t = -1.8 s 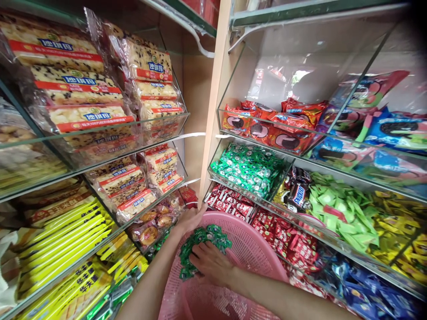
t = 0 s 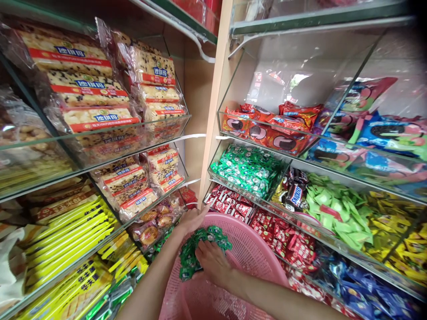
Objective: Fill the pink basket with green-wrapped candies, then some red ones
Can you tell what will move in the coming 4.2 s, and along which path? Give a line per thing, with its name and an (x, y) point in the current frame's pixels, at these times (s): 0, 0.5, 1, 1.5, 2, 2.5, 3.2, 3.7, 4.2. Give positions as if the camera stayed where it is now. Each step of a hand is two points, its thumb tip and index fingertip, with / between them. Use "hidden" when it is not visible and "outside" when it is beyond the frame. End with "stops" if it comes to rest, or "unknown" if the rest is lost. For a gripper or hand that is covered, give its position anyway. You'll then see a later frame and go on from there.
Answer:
pink plastic basket: (225, 274) (229, 265) (227, 260) (226, 261) (227, 261) (227, 261) (226, 259) (227, 258) (226, 263)
right hand: (193, 278)/(198, 256) (220, 185)/(220, 185) (233, 181)/(228, 173) (236, 181)/(230, 173) (234, 169)/(229, 168) (238, 172)/(233, 170) (233, 176)/(231, 172) (235, 175)/(234, 171) (239, 175)/(236, 173)

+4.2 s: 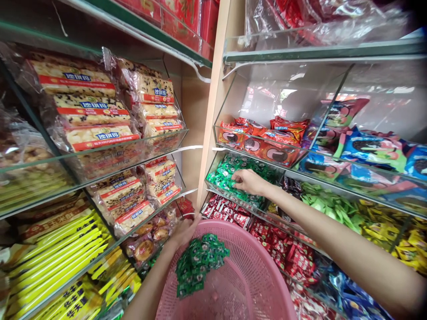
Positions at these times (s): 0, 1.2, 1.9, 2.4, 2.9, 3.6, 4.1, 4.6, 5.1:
pink plastic basket: (225, 278) (222, 288) (225, 284) (228, 282) (226, 278) stops
handful of green-wrapped candies: (234, 181) (194, 264) hidden hidden hidden hidden hidden hidden hidden
right hand: (236, 185)/(233, 183) (194, 279)/(193, 273) (190, 273)/(192, 255) (244, 193)/(235, 180) (241, 195)/(234, 185) (236, 190)/(232, 185) (229, 185)/(233, 184) (231, 184)/(226, 174) (231, 185)/(230, 180)

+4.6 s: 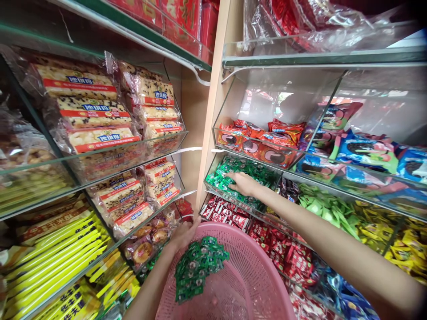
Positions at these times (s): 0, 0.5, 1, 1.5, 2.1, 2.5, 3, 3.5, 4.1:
pink plastic basket: (225, 279) (225, 279) (225, 280) (225, 282) (223, 289) (222, 292) stops
handful of green-wrapped candies: (231, 181) (233, 184) (232, 185) (233, 185) (203, 250) (194, 262) (195, 265) hidden hidden
right hand: (230, 186)/(225, 176) (230, 186)/(229, 182) (230, 187)/(227, 181) (230, 186)/(229, 184) (202, 250)/(194, 248) (190, 264)/(187, 262) (189, 283)/(189, 266) (189, 279)/(187, 262) (190, 274)/(186, 251)

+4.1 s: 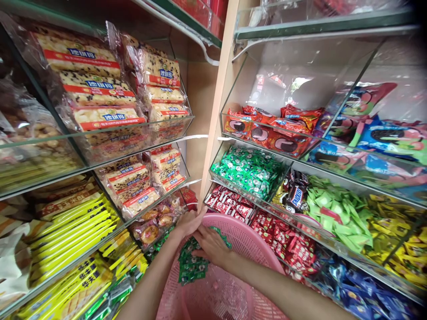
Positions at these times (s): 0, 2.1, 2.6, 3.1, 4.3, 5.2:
pink plastic basket: (223, 274) (227, 263) stops
right hand: (193, 256)/(190, 235) (236, 176)/(240, 173) (236, 184)/(238, 177) (239, 183)/(240, 182) (238, 178)/(239, 176) (237, 179)/(237, 175)

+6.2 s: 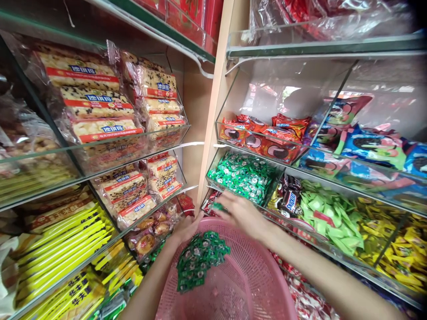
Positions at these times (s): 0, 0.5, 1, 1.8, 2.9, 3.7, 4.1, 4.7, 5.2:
pink plastic basket: (225, 276) (223, 280) (224, 284) (223, 286) (222, 285) (226, 276) (225, 272) stops
handful of green-wrapped candies: (218, 207) (212, 249) (212, 271) hidden hidden hidden hidden hidden hidden
right hand: (219, 210)/(216, 206) (216, 254)/(215, 256) (218, 275)/(219, 276) (217, 293)/(216, 271) (220, 277)/(217, 259) (219, 220)/(223, 214) (241, 192)/(240, 183) (251, 198)/(239, 184) (243, 192)/(238, 181)

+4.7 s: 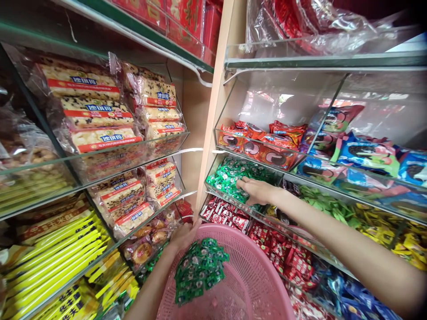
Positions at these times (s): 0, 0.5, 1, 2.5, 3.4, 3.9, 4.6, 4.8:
right hand: (251, 204)/(239, 190) (242, 198)/(237, 187) (238, 199)/(234, 187) (241, 190)/(237, 186) (234, 198)/(231, 188) (239, 201)/(230, 191) (236, 198)/(228, 186) (238, 200)/(229, 187)

